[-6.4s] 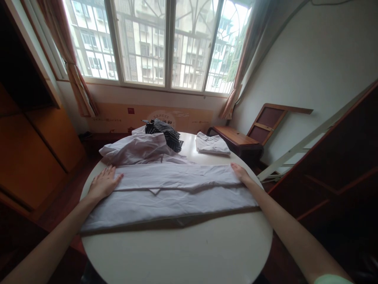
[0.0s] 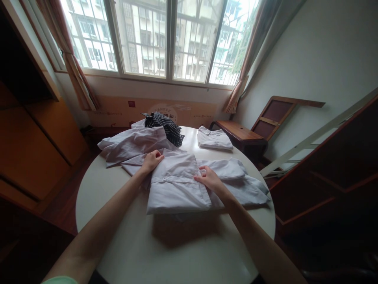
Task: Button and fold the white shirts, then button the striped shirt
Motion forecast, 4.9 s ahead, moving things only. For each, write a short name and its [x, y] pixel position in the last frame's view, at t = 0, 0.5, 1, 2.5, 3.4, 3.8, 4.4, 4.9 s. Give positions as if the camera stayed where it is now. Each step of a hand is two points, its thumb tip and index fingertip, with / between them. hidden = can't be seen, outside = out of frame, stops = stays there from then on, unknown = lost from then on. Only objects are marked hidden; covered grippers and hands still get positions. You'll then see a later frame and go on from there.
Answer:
left hand: [164, 156]/[160, 158] [176, 171]/[174, 162] [186, 184]/[186, 180] [187, 182]/[188, 184] [189, 183]/[191, 182] [190, 188]/[194, 176] [193, 191]/[195, 173] [195, 195]/[196, 176]
right hand: [194, 178]/[198, 171] [199, 172]/[202, 176] [199, 189]/[199, 190] [195, 178]/[202, 185] [196, 180]/[198, 184] [196, 178]/[200, 182] [195, 179]/[199, 183] [196, 179]/[200, 178]

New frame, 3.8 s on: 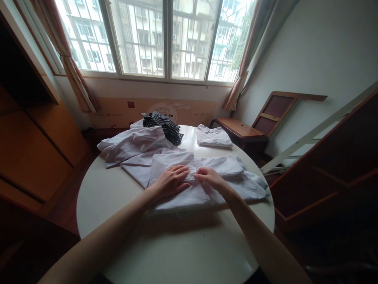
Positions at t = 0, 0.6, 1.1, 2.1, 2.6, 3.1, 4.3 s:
white collared shirt: [192, 183] [192, 183] [193, 183] [193, 184] [193, 183] [193, 184] [193, 175]
left hand: [188, 186]/[192, 175] [191, 189]/[193, 171] [193, 193]/[194, 175] [165, 162]/[162, 157] [175, 194]/[172, 176] [171, 198]/[176, 191] [207, 199]/[205, 182]
right hand: [194, 176]/[198, 180] [193, 177]/[198, 181] [194, 177]/[198, 176] [179, 182]/[181, 170] [179, 181]/[182, 170] [200, 176]/[198, 168] [207, 143]/[210, 147]

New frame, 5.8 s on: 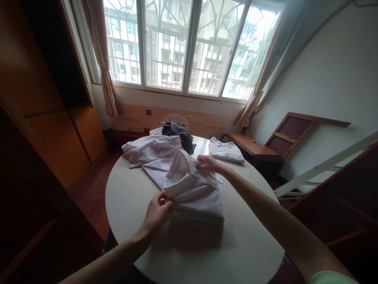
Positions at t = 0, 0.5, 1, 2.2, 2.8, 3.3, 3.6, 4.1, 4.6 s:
white collared shirt: [194, 189] [201, 179] [195, 193] stops
left hand: [174, 201]/[170, 202] [174, 150]/[171, 151] [170, 190]/[166, 197] [178, 169]/[175, 175] [177, 164]/[174, 168] [174, 168]/[173, 160] [176, 163]/[174, 161] stops
right hand: [197, 167]/[202, 165] [223, 170]/[221, 168] [228, 210]/[229, 217] [216, 182]/[213, 181] [217, 168]/[212, 175] [214, 173]/[215, 172] [213, 173]/[215, 171] [215, 171]/[215, 170] [218, 169]/[217, 170]

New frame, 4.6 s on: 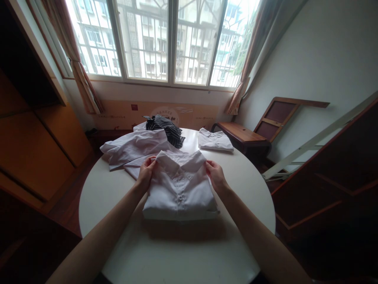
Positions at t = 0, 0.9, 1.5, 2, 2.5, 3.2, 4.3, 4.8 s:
left hand: [158, 161]/[157, 158] [156, 158]/[156, 158] [157, 159]/[156, 160] [198, 156]/[193, 161] [196, 155]/[193, 159] [195, 154]/[193, 157] [179, 166]/[181, 163] [175, 181]/[173, 168]
right hand: [204, 161]/[204, 162] [204, 164]/[204, 163] [206, 159]/[205, 160] [205, 162]/[204, 164] [203, 161]/[202, 164] [202, 164]/[204, 166] [200, 167]/[201, 173] [177, 179]/[176, 166]

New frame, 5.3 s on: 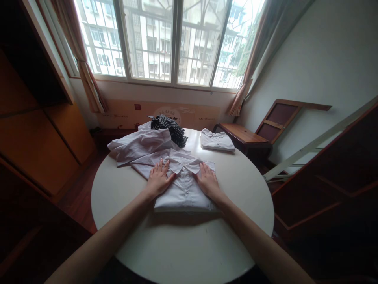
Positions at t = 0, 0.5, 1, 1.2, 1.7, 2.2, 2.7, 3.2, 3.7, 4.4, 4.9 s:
left hand: [174, 174]/[168, 162] [158, 173]/[160, 173] [154, 201]/[154, 200] [157, 202]/[157, 201] [162, 203]/[156, 210] [162, 201]/[156, 205] [155, 198]/[154, 202] [156, 206]/[156, 210] [156, 207]/[155, 209] [155, 204]/[154, 204] [154, 211]/[158, 208]
right hand: [194, 173]/[199, 164] [217, 176]/[214, 173] [217, 196]/[217, 201] [217, 197]/[217, 202] [214, 202]/[214, 206] [217, 198]/[216, 205] [219, 201]/[215, 205] [216, 207]/[212, 207] [216, 207]/[214, 206] [218, 206]/[220, 207] [219, 211]/[215, 207]

